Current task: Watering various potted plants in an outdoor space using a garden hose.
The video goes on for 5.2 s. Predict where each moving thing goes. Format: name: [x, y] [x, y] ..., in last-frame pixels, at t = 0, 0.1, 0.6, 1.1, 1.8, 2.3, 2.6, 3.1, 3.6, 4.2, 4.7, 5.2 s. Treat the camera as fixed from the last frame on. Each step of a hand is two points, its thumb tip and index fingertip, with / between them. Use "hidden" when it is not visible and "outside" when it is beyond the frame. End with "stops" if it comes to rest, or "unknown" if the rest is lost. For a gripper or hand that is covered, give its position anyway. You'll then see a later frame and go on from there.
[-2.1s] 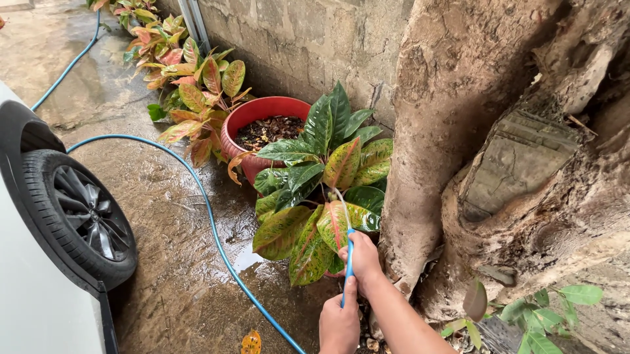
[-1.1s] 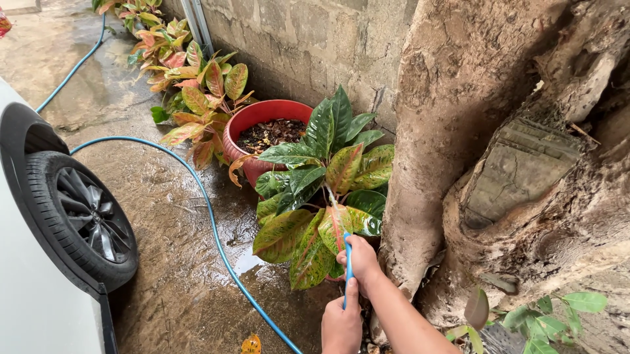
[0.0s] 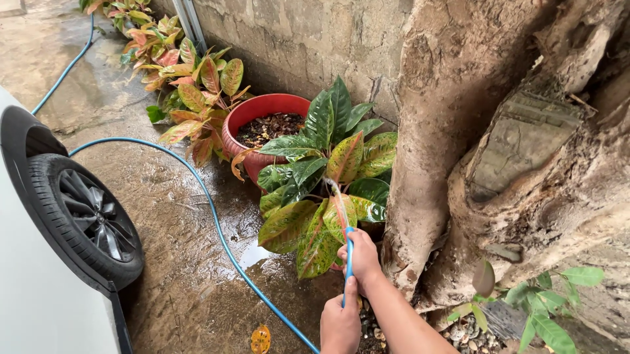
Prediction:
blue garden hose: [349, 263] [349, 265] [347, 270] [342, 276] [341, 283] [341, 285] [343, 286] [343, 290] [342, 291] [341, 293] [343, 293] [344, 298]
left hand: [352, 279]/[355, 316] [351, 281]/[354, 319] [348, 287]/[349, 326] [342, 292]/[346, 334] [341, 302]/[344, 342] [343, 305]/[345, 346] [343, 305]/[345, 346] [341, 308]/[344, 348] [341, 310]/[342, 351] [342, 313]/outside [343, 315]/outside [344, 317]/outside
right hand: [352, 232]/[348, 229] [349, 233]/[345, 233] [351, 238]/[347, 237] [348, 243]/[346, 242] [343, 248]/[339, 247] [344, 253]/[339, 251] [349, 253]/[346, 253] [352, 256]/[349, 257] [348, 257]/[345, 258] [345, 258]/[341, 256] [348, 259]/[344, 259] [350, 263]/[347, 264]

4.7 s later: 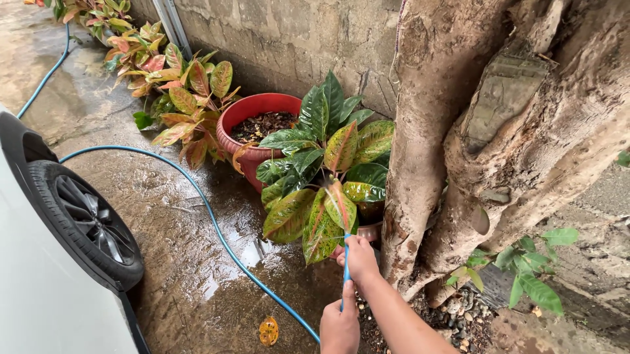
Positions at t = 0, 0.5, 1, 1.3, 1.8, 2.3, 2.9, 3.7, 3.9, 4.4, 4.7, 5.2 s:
blue garden hose: [346, 266] [348, 271] [349, 269] [357, 268] [370, 269] [375, 277] [374, 276] [378, 283] [378, 284] [378, 283] [377, 280] [372, 259]
left hand: [349, 283]/[353, 321] [350, 285]/[353, 324] [350, 279]/[357, 312] [363, 278]/[367, 312] [377, 280]/[382, 307] [381, 287]/[387, 319] [380, 292]/[394, 325] [381, 289]/[393, 324] [380, 289]/[392, 324] [381, 288]/[392, 325] [381, 285]/[392, 323] [377, 270]/[387, 297]
right hand: [349, 237]/[345, 238] [350, 240]/[347, 242] [352, 241]/[351, 242] [356, 240]/[350, 248] [369, 241]/[363, 253] [375, 248]/[373, 252] [369, 247]/[365, 248] [374, 249]/[371, 250] [374, 250]/[371, 252] [374, 249]/[371, 252] [369, 248]/[365, 250] [366, 218]/[362, 223]

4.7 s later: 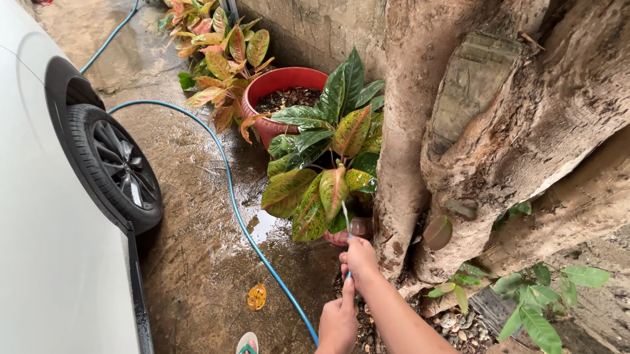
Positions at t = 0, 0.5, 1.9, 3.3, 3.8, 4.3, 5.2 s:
blue garden hose: [348, 273] [343, 250] [341, 264] [338, 266] [337, 267] [338, 260] [337, 280]
left hand: [349, 279]/[351, 321] [341, 262]/[347, 292] [341, 276]/[348, 301] [339, 278]/[345, 299] [338, 278]/[345, 299] [332, 269]/[341, 301] [337, 200]/[346, 226]
right hand: [351, 238]/[347, 240] [349, 206]/[345, 211] [343, 216]/[340, 217] [338, 214]/[334, 215] [340, 214]/[338, 215] [342, 210]/[339, 210] [338, 206]/[332, 207]

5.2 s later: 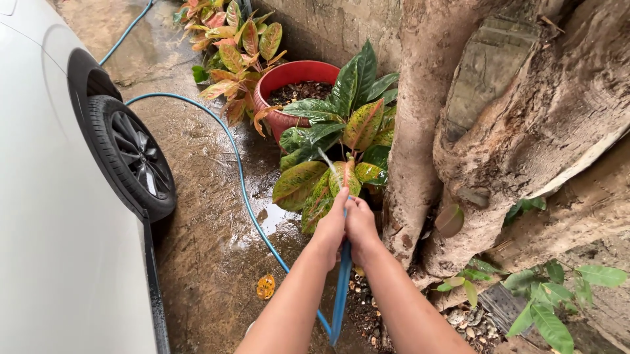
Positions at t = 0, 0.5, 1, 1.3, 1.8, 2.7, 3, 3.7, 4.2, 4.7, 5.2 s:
blue garden hose: [345, 270] [343, 273] [339, 286] [337, 288] [331, 291] [325, 292] [324, 291] [324, 287] stops
left hand: [346, 192]/[354, 218] [350, 195]/[357, 222] [354, 210]/[361, 227] [358, 217]/[356, 237] [355, 222]/[359, 238] [344, 222]/[348, 238] [341, 223]/[346, 238] [339, 218]/[343, 238] stops
right hand: [347, 198]/[341, 199] [356, 199]/[352, 199] [359, 211]/[357, 211] [356, 216]/[356, 216] [352, 223]/[353, 223] [344, 223]/[345, 222] [340, 224]/[337, 225] [339, 218]/[338, 218] stops

